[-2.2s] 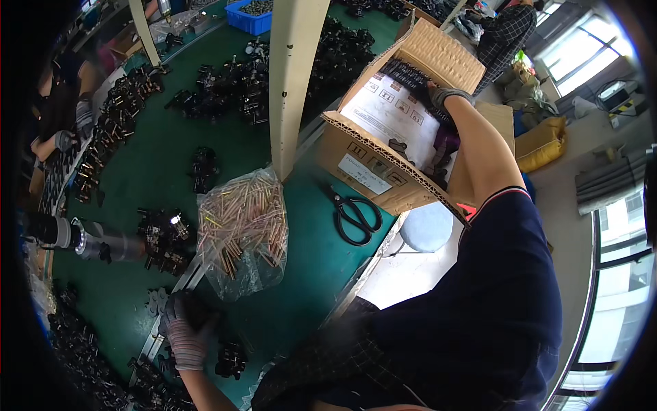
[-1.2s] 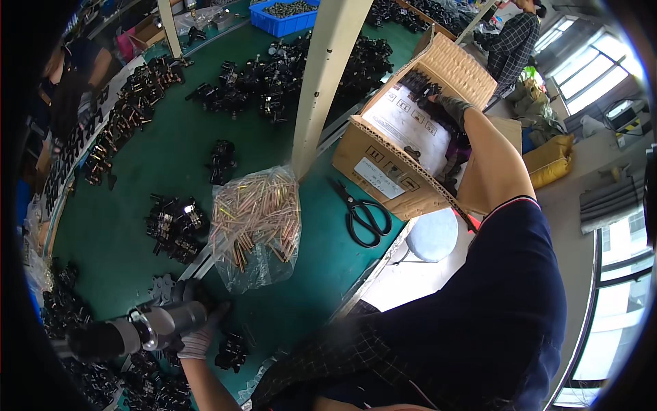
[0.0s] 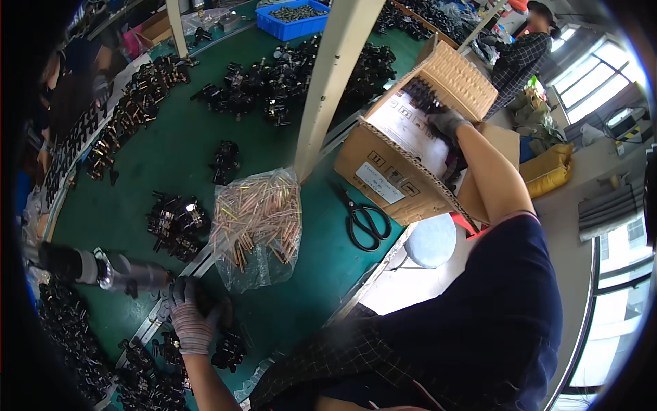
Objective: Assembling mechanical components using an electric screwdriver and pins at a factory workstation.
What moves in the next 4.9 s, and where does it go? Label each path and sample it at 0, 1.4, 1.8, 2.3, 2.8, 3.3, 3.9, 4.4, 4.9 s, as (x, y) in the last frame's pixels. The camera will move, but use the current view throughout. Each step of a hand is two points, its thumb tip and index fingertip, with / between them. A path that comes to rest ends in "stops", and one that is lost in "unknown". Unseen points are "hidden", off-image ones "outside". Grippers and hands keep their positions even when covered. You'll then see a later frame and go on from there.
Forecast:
black brake caliper: (229, 350) (229, 350) (229, 350) (229, 350) (229, 350) (229, 350) (229, 350) (229, 350) (225, 326)
stack of gray brake pads: (435, 123) (290, 371) (139, 318) (141, 297) (134, 302) stops
pair of gray brake pads: hidden (226, 355) (234, 302) (251, 280) (215, 289) (275, 308) (266, 346) (235, 344) hidden
left hand: (216, 309)/(189, 278) (285, 375)/(266, 339) (159, 326)/(125, 296) (152, 301)/(131, 280) (191, 332)/(183, 324) (233, 355)/(208, 352) (266, 360)/(253, 352) (235, 356)/(222, 350) (235, 329)/(214, 315)
right hand: (421, 122)/(429, 117) (299, 370)/(263, 337) (244, 298)/(227, 295) (260, 285)/(254, 274) (229, 297)/(221, 283) (288, 308)/(276, 297) (282, 334)/(270, 326) (254, 333)/(243, 332) (252, 280)/(252, 269)

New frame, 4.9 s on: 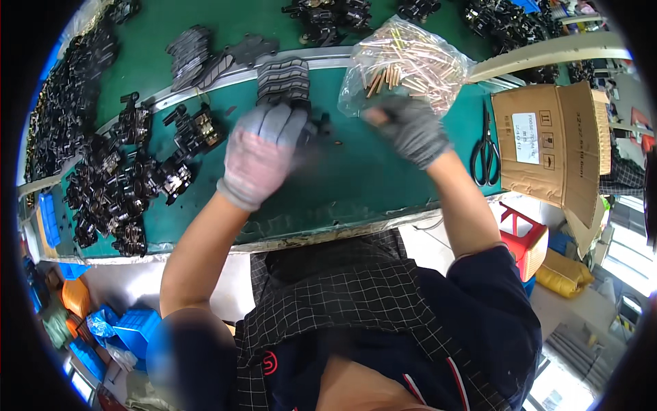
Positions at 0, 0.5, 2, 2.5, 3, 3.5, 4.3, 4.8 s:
silver power screwdriver: outside outside outside outside (335, 56) (379, 89) (391, 126) (390, 153)
black brake caliper: (305, 134) (297, 170) (288, 181) (261, 164) (247, 184) (279, 194) (260, 183) (286, 214)
brass pin: hidden hidden (298, 152) (272, 142) (265, 158) (288, 166) (271, 155) hidden
brass pin: hidden hidden (312, 195) (290, 176) (284, 191) (304, 201) (290, 188) hidden
left hand: (299, 150)/(302, 112) (302, 171)/(283, 139) (258, 144)/(307, 143) (235, 130)/(279, 128) (219, 144)/(275, 140) (248, 149)/(304, 156) (236, 141)/(282, 144) (246, 153)/(288, 138)
right hand: (366, 116)/(372, 108) (410, 97)/(409, 84) (326, 197)/(337, 175) outside (404, 59)/(204, 29) (462, 147)/(251, 66) (444, 272)/(235, 97) (437, 299)/(269, 117)

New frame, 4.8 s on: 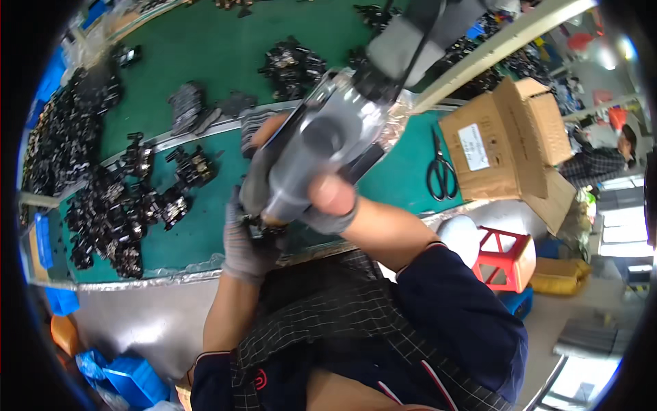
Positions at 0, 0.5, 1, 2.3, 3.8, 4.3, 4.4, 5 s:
silver power screwdriver: (313, 154) (299, 18) stops
black brake caliper: (261, 224) (250, 196) (138, 104) hidden hidden hidden hidden hidden
pair of gray brake pads: hidden (270, 158) (270, 158) hidden (257, 195) (243, 182) (249, 184) (249, 177)
left hand: (230, 184)/(261, 175) (256, 209)/(239, 174) (156, 107)/(148, 87) (296, 181)/(292, 162) (247, 220)/(234, 198) (241, 201)/(223, 182) (234, 203)/(212, 184) (245, 203)/(238, 192)
right hand: (327, 201)/(244, 141) (342, 86)/(346, 77) (274, 154)/(269, 133) (308, 177)/(307, 156) (275, 189)/(262, 176) (263, 177)/(248, 163) stops

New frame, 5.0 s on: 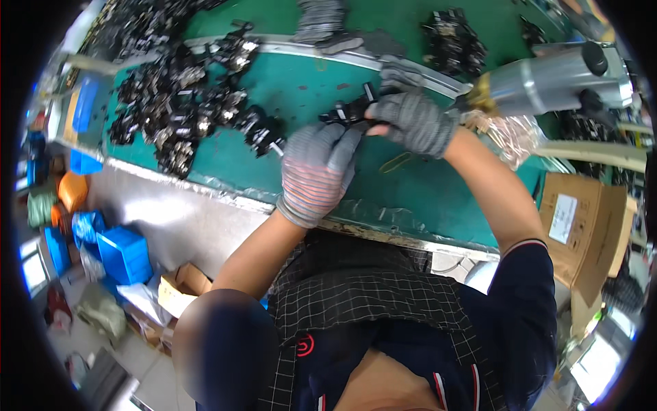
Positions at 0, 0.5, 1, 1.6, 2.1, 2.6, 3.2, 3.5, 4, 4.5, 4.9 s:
silver power screwdriver: (549, 84) (549, 84) (549, 84) (549, 84) (549, 84) (549, 84) (549, 84) (549, 84) (528, 84) (509, 124) (553, 171)
black brake caliper: (349, 111) (347, 105) (373, 179) (355, 199) (360, 200) (359, 157) (371, 171) (381, 175) (365, 160) (365, 170) (370, 167)
brass pin: hidden hidden hidden (373, 198) (361, 191) (363, 145) (374, 160) (388, 159) (368, 146) (368, 156) (372, 151)
brass pin: hidden hidden hidden (374, 204) (380, 199) (413, 169) (393, 198) (399, 198) (376, 181) (375, 195) (381, 188)
left hand: (351, 153)/(352, 139) (345, 121)/(343, 82) (338, 141)/(382, 162) (340, 175)/(364, 173) (338, 158)/(374, 175) (331, 118)/(370, 134) (345, 141)/(387, 152) (357, 133)/(395, 141) (337, 119)/(372, 128) (342, 124)/(384, 139) (345, 123)/(389, 142)
right hand: (374, 134)/(366, 113) (452, 129)/(457, 116) (466, 132)/(466, 125) (386, 210)/(389, 196) (382, 209)/(382, 194) (395, 177)/(398, 156) (403, 202)/(412, 190) (397, 204)/(405, 184) (478, 100)/(442, 5) (440, 146)/(419, 39) (534, 263)/(537, 72)

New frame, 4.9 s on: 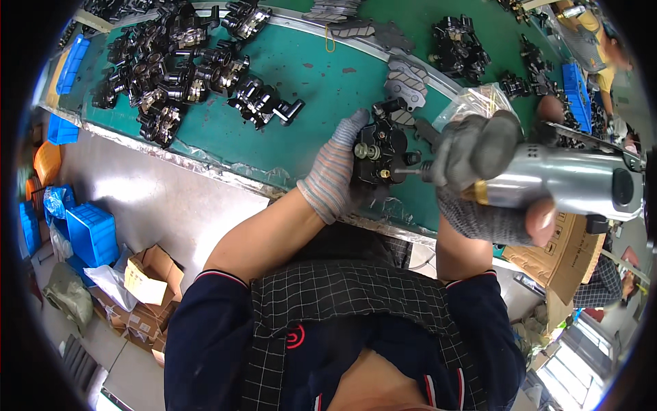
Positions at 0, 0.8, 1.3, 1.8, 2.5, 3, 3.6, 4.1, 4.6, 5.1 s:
silver power screwdriver: (549, 180) (588, 162) (559, 34) stops
black brake caliper: (379, 151) (399, 147) outside hidden hidden hidden hidden hidden hidden hidden
black brake caliper: (452, 60) (452, 60) (452, 48) (360, 141) (363, 126) (374, 117) (374, 117) (372, 101) (380, 167) (380, 170)
gray brake pad: (402, 118) (402, 118) (402, 118) (402, 118) (390, 121) (374, 184) (370, 133) hidden hidden hidden
gray brake pad: (427, 132) (427, 132) (427, 132) (427, 132) (401, 129) (374, 187) (370, 137) hidden hidden hidden
left hand: (362, 103)/(397, 130) (388, 91)/(414, 115) outside (378, 161)/(373, 124) (361, 142)/(373, 114) (353, 191)/(362, 166) (350, 152)/(358, 124) (357, 111)/(374, 74) (374, 143)/(378, 139) (361, 128)/(387, 144)
right hand: (550, 244)/(568, 94) (596, 236)/(597, 98) (443, 55)/(459, 52) (388, 158)/(398, 134) (392, 139)/(400, 115) (386, 193)/(391, 172) (389, 145)/(393, 125) (454, 147)/(456, 135) (460, 138)/(462, 127) (443, 136)/(440, 127)

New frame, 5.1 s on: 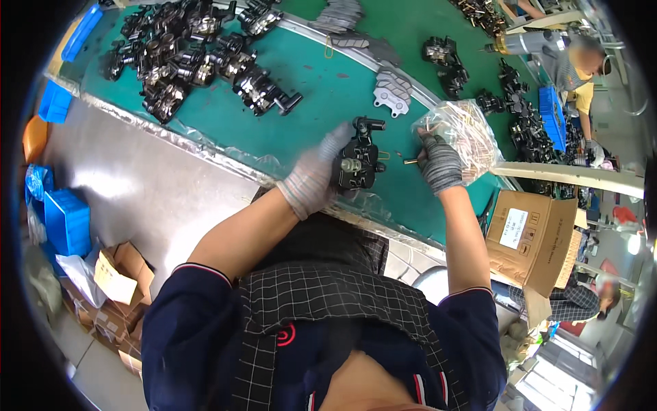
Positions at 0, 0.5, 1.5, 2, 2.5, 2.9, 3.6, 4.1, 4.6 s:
silver power screwdriver: (529, 43) (529, 43) (529, 43) (529, 43) (497, 82) (483, 67) (548, 116) (534, 76) outside
black brake caliper: (359, 161) (323, 177) (305, 150) (332, 125) (348, 126) (345, 133) (364, 137) (367, 140) (368, 119)
brass pin: (412, 161) (395, 157) (320, 139) (339, 110) (349, 111) (352, 119) (366, 120) (369, 123) hidden
brass pin: hidden hidden hidden (344, 145) (354, 144) (354, 155) (368, 158) (370, 157) hidden
left hand: (345, 120)/(366, 141) (309, 135)/(337, 137) (299, 114)/(326, 118) (310, 84)/(346, 105) (326, 85)/(354, 107) (328, 83)/(363, 110) (345, 87)/(374, 118) (352, 92)/(379, 123) (351, 65)/(385, 95)
right hand: (417, 144)/(414, 136) (405, 171)/(395, 159) (329, 151)/(327, 137) (338, 162)/(356, 140) (466, 93)/(459, 35) (431, 76)/(448, 30) (489, 151)/(501, 64) (473, 147)/(480, 74) (473, 104)/(472, 38)

